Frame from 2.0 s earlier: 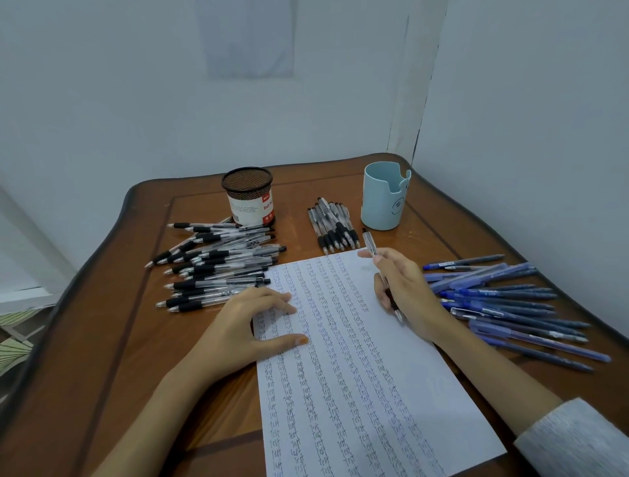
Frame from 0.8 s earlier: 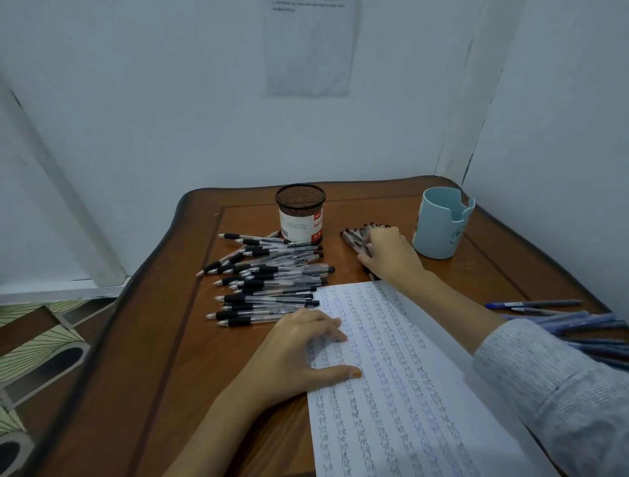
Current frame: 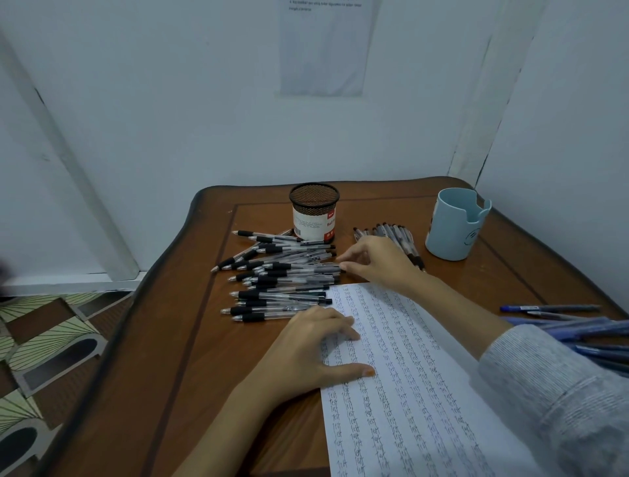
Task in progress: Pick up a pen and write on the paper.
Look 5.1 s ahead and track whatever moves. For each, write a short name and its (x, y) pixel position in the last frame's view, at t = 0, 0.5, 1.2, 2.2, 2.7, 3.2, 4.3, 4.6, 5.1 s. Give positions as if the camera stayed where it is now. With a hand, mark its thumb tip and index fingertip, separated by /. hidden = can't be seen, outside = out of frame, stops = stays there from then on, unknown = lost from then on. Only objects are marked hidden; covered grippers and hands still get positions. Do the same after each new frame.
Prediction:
clear pen with black grip: (307, 266) (326, 259) (468, 340) (495, 312) (486, 314) (488, 314) (488, 314) (492, 310) (474, 318)
right hand: (338, 263)/(334, 259) (361, 254)/(357, 249) (466, 281)/(451, 270) (436, 301)/(449, 322) (439, 319)/(456, 334) (440, 321)/(459, 336) (444, 321)/(457, 333) (464, 283)/(454, 304) (466, 285)/(442, 285)

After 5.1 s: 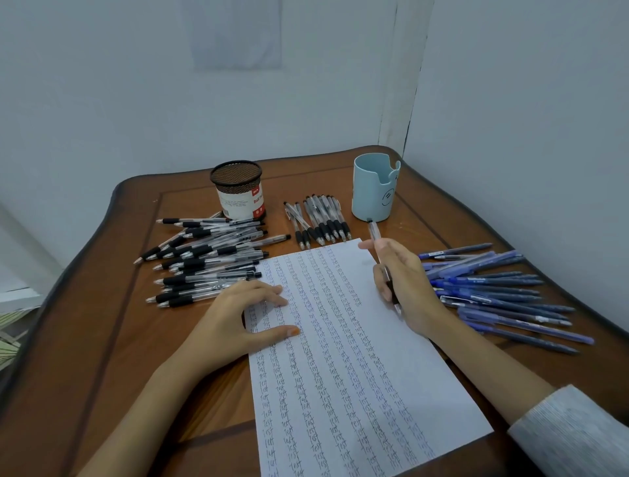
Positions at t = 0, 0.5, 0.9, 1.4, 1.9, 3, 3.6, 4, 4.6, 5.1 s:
clear pen with black grip: (385, 269) (330, 219) (309, 213) hidden hidden hidden hidden hidden hidden hidden
clear pen with black grip: (257, 244) (257, 244) (257, 244) (249, 247) (278, 225) (398, 279) (398, 263) stops
right hand: (376, 240)/(358, 244) (327, 225)/(324, 233) (303, 213)/(311, 216) (278, 236)/(276, 227) (305, 212)/(302, 201) (375, 255)/(340, 261) (350, 260)/(377, 279) (364, 274)/(378, 284) stops

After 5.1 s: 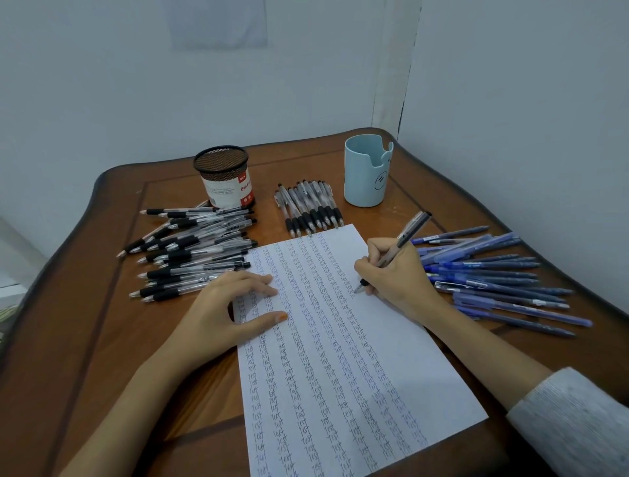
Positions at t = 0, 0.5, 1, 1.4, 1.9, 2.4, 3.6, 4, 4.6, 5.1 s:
clear pen with black grip: (393, 252) (397, 247) (379, 256) (375, 259) (367, 261) (316, 202) hidden hidden hidden hidden
clear pen with black grip: hidden hidden hidden hidden hidden hidden (221, 227) (294, 198) (378, 275) (382, 259)
right hand: (358, 262)/(374, 270) (360, 256)/(374, 265) (362, 230)/(350, 230) (371, 227)/(355, 234) (354, 238)/(358, 233) (319, 197)/(319, 197) (247, 223)/(247, 216) (324, 148)/(312, 158) (350, 231)/(333, 229) (355, 244)/(364, 264)

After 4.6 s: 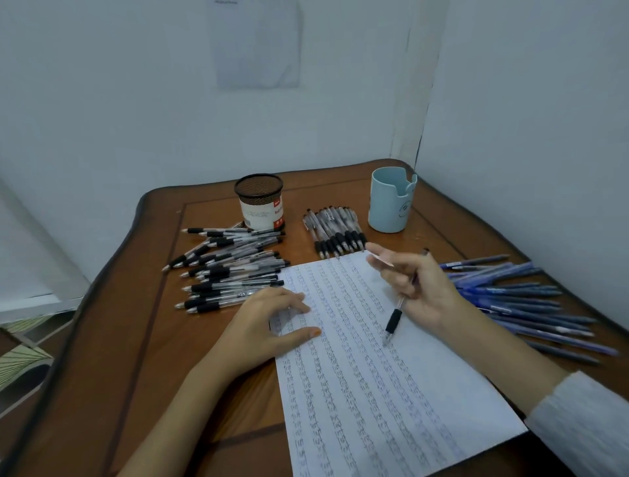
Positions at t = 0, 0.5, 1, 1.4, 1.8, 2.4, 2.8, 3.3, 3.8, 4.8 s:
clear pen with black grip: (406, 296) (411, 281) (417, 276) (419, 278) (417, 279) (420, 279) (422, 278) (410, 278) (403, 290) (409, 293)
right hand: (380, 254)/(364, 252) (386, 266)/(393, 285) (373, 274)/(395, 297) (389, 286)/(403, 298) (386, 290)/(404, 299) (388, 289)/(401, 300) (390, 286)/(404, 298) (400, 254)/(388, 267) (386, 262)/(378, 274) (399, 265)/(381, 277)

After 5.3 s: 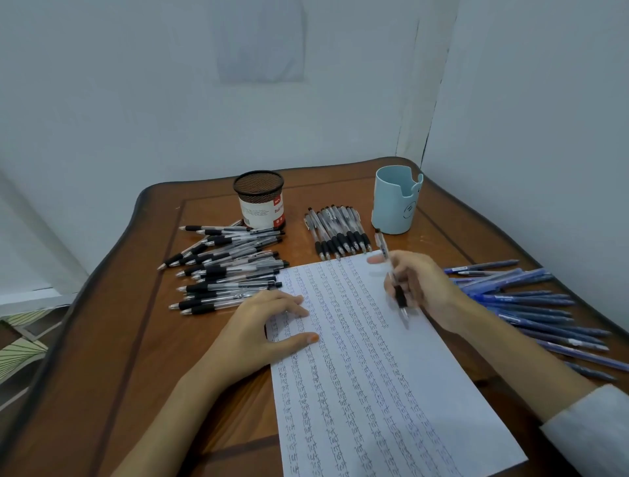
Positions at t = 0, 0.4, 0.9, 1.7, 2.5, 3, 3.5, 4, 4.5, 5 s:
clear pen with black grip: (392, 277) (349, 218) hidden hidden hidden hidden hidden hidden hidden hidden
clear pen with black grip: hidden hidden hidden (328, 227) (431, 311) (418, 283) (425, 283) (422, 289) (424, 288) (429, 288)
right hand: (390, 265)/(366, 265) (344, 215)/(345, 213) (297, 247)/(295, 242) (351, 192)/(341, 193) (397, 266)/(367, 272) (388, 272)/(396, 292) (379, 283)/(402, 306) (386, 296)/(404, 311) (387, 300)/(407, 311) (391, 298)/(408, 309)

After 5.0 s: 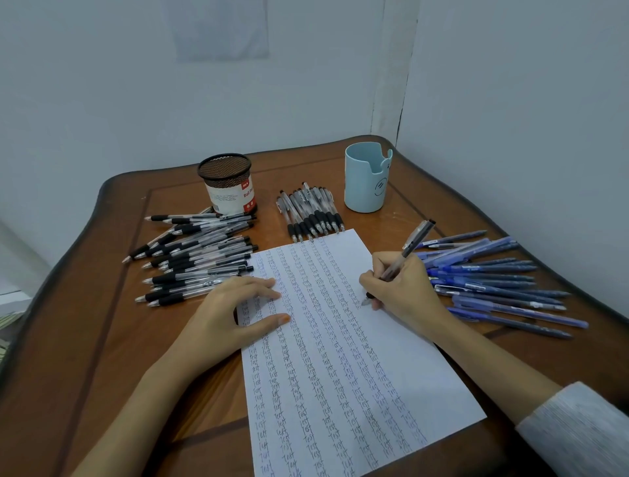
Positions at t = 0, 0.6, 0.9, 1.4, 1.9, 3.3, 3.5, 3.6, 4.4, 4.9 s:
clear pen with black grip: (398, 263) (404, 255) (387, 268) (384, 275) (372, 263) hidden hidden hidden hidden hidden
clear pen with black grip: hidden hidden hidden hidden hidden (219, 257) (222, 254) (234, 246) (387, 306) (380, 274)
left hand: (284, 321)/(284, 296) (285, 321)/(284, 297) (284, 321)/(284, 296) (285, 321)/(284, 298) (284, 320)/(284, 297) (286, 317)/(283, 294) (286, 318)/(284, 295) (285, 318)/(282, 294) (291, 326)/(283, 300) (297, 331)/(279, 304)
right hand: (362, 276)/(378, 285) (363, 265)/(376, 279) (371, 240)/(359, 251) (373, 250)/(355, 258) (366, 248)/(343, 252) (251, 247)/(254, 245) (257, 241)/(258, 240) (269, 231)/(268, 230) (375, 255)/(353, 250) (374, 244)/(352, 270)

